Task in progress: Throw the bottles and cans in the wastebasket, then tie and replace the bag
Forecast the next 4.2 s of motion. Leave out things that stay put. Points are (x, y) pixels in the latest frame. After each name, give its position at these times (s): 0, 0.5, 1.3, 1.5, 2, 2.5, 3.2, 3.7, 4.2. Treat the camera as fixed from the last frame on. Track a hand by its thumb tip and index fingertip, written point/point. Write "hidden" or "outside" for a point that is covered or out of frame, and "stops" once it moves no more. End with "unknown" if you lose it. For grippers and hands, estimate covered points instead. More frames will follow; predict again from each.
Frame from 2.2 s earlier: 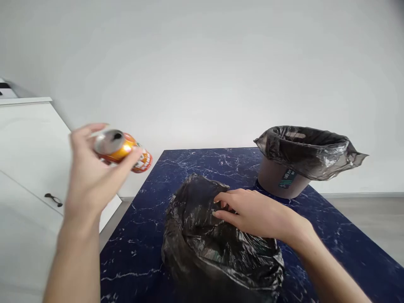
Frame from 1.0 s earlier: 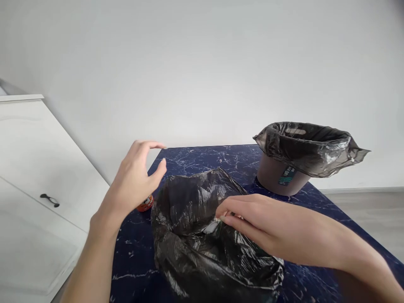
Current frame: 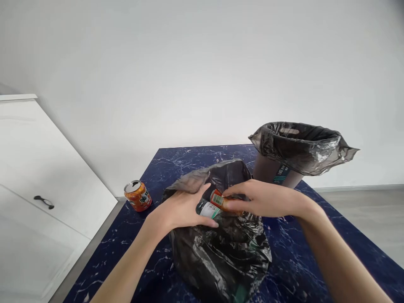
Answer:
orange soda can: (218, 199) (224, 195) (218, 176) (150, 173) (113, 219) (116, 216) (119, 221) stops
clear plastic bottle with teal cap: (210, 210) (210, 210) (210, 210) (210, 210) (210, 210) (217, 214) (228, 205) (247, 207) (210, 223)
black plastic trash bag: (218, 234) (218, 236) (228, 247) (228, 247) (225, 240) (228, 241) (228, 241) (241, 238) (263, 256)
left hand: (220, 225)/(214, 181) (219, 202)/(219, 174) (228, 199)/(215, 156) (166, 182)/(156, 158) (130, 213)/(108, 212) (133, 213)/(102, 207) (177, 231)/(188, 225) (213, 235)/(206, 191) (185, 246)/(164, 204)
right hand: (223, 208)/(222, 203) (237, 203)/(229, 191) (232, 208)/(227, 160) (234, 206)/(229, 160) (229, 202)/(225, 196) (219, 218)/(221, 203) (240, 215)/(231, 199) (258, 222)/(227, 190) (259, 246)/(218, 197)

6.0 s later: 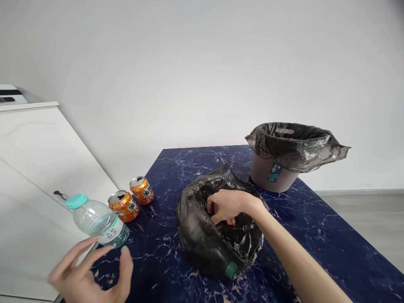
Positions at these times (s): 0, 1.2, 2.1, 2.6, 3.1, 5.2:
clear plastic bottle with teal cap: (211, 248) hidden (173, 182) (92, 181) (125, 197) (130, 206)
black plastic trash bag: (220, 226) (199, 222) (211, 202) (211, 192) (213, 203) (242, 243)
left hand: (126, 251)/(112, 250) (182, 232)/(180, 242) (182, 187)/(183, 179) (107, 171)/(104, 165) (144, 191)/(123, 182) unknown
right hand: (214, 224)/(209, 214) (213, 239)/(205, 214) (248, 229)/(239, 214) (262, 203)/(256, 193) (263, 200)/(258, 187) unknown

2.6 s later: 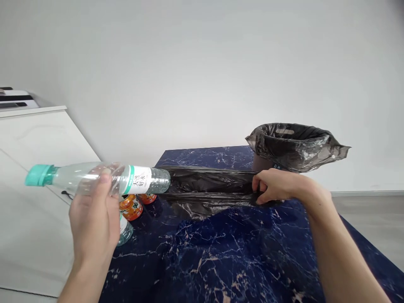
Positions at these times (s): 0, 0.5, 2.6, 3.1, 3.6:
clear plastic bottle with teal cap: (101, 179) (130, 196) (137, 202) stops
black plastic trash bag: (211, 192) (214, 203) (239, 242) (243, 252) (245, 258)
left hand: (114, 170)/(111, 165) (148, 190)/(128, 181) unknown

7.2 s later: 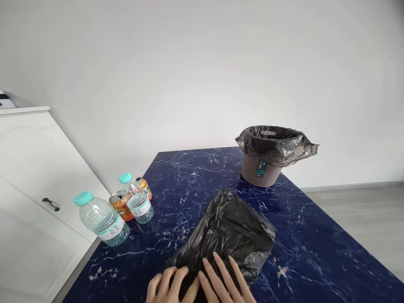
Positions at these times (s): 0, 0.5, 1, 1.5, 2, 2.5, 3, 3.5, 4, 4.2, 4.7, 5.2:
black plastic trash bag: (227, 240) (227, 245) (226, 250) (228, 238) (239, 235) (297, 223) (303, 224) (307, 228) stops

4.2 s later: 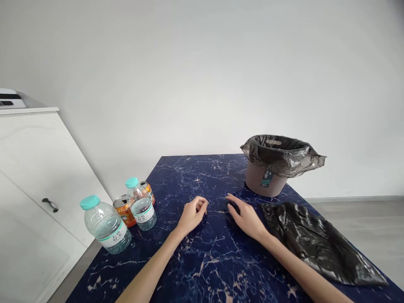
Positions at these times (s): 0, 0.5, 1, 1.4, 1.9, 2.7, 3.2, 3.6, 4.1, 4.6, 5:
left hand: (208, 204)/(210, 208) (211, 217)/(215, 216) stops
right hand: (231, 206)/(226, 199) (222, 209)/(219, 199) stops

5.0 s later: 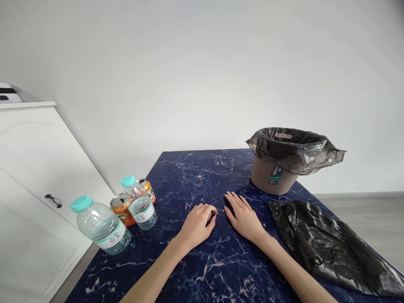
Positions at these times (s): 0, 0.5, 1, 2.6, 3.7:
clear plastic bottle with teal cap: (140, 204) (140, 204) (140, 204) (140, 204) (250, 113)
brown wastebasket with black liner: (283, 161) (283, 161) (283, 161) (229, 198) (227, 196)
left hand: (214, 216)/(217, 215) (214, 217)/(217, 216) (212, 215)/(216, 216) (165, 227)/(167, 225) unknown
right hand: (227, 208)/(224, 196) (227, 208)/(224, 196) (251, 169)/(248, 155) (260, 211)/(255, 215) (274, 203)/(264, 208)

